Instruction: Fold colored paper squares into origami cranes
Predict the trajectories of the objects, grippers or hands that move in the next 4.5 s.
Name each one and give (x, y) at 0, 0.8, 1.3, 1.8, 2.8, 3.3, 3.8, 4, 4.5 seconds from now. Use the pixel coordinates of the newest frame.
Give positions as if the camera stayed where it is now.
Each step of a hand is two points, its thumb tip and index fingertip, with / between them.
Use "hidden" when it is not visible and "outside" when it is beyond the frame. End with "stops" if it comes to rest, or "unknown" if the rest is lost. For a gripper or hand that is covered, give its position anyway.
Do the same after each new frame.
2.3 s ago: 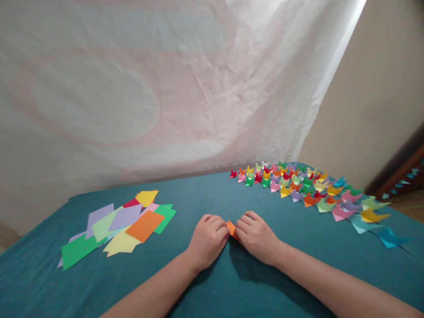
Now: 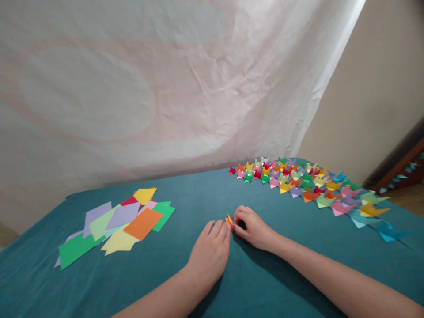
left hand: (225, 240)/(231, 229) (226, 242)/(231, 231) (226, 240)/(232, 230) (228, 238)/(232, 230) (226, 236)/(228, 231) (227, 235)/(231, 227) (230, 230)/(232, 227) stops
right hand: (234, 224)/(236, 228) (235, 224)/(236, 227) (234, 226)/(235, 226) (239, 227)/(232, 230) (240, 230)/(231, 234) stops

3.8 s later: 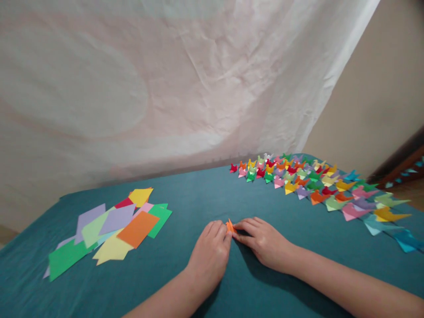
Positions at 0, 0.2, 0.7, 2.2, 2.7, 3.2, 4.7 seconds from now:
orange origami crane: (231, 228) (229, 229) (230, 228) (230, 231) (230, 231) (231, 228) (231, 238)
left hand: (231, 240)/(233, 236) (231, 241)/(233, 237) (231, 243)/(232, 240) (231, 245)/(230, 244) (230, 244)/(230, 245) (224, 243)/(231, 242) (226, 241)/(229, 240)
right hand: (240, 242)/(230, 239) (241, 241)/(231, 238) (242, 241)/(230, 236) (246, 248)/(231, 242) unknown

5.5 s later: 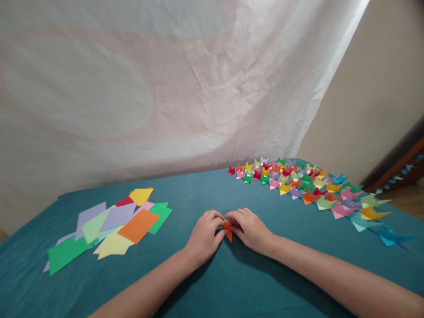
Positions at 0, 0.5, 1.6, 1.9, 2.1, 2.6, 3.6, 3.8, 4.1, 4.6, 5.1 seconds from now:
orange origami crane: (228, 228) (226, 218) (225, 221) stops
left hand: (226, 230)/(228, 230) (224, 220)/(225, 221) (225, 220)/(228, 221) (225, 220)/(228, 223) (226, 220)/(228, 224) (226, 219)/(227, 223) (223, 218)/(224, 225) (224, 219)/(224, 226) (224, 217)/(223, 221) (223, 216)/(222, 220) (222, 214)/(223, 217)
right hand: (232, 227)/(226, 220) (231, 219)/(226, 213) stops

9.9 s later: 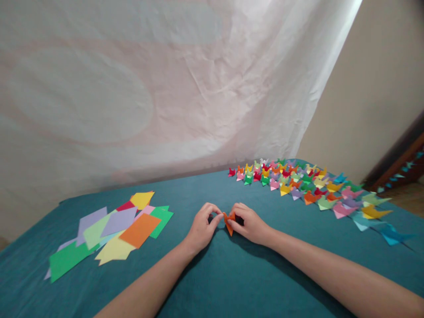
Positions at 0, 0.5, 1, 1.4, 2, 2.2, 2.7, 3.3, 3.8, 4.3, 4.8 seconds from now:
orange origami crane: (229, 223) (229, 223) (229, 221) (227, 222) (228, 222) (228, 222) (227, 220) (213, 206) (201, 197) (205, 194) (259, 184)
left hand: (222, 215)/(223, 217) (222, 215)/(223, 217) (226, 221)/(226, 221) (224, 220)/(224, 222) (224, 223)/(225, 223) (225, 223)/(226, 223) (222, 225)/(225, 220) (281, 262)/(292, 239) outside outside (254, 265)/(253, 267)
right hand: (230, 221)/(232, 224) (230, 222)/(232, 225) (230, 219)/(230, 222) (231, 219)/(230, 222) (229, 225)/(228, 222) (227, 231)/(225, 219) (227, 234)/(223, 214) (212, 204)/(213, 204) (201, 196)/(202, 197) (205, 192)/(206, 193) (260, 182)/(258, 184)

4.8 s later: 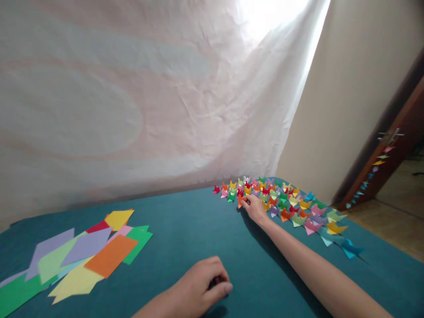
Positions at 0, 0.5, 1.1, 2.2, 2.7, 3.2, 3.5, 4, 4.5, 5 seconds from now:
left hand: (232, 289)/(230, 292) (230, 292)/(231, 293) (231, 293)/(231, 293) (229, 295)/(231, 295) (188, 252)/(190, 246) (143, 250)/(136, 249) (142, 253)/(136, 249) (136, 254)/(141, 245) (94, 247)/(99, 243) (124, 226)/(121, 219)
right hand: (243, 200)/(241, 202) (242, 202)/(240, 200) (241, 202)/(240, 200) (246, 195)/(246, 191) (222, 215)/(219, 213) (208, 282)/(197, 284) stops

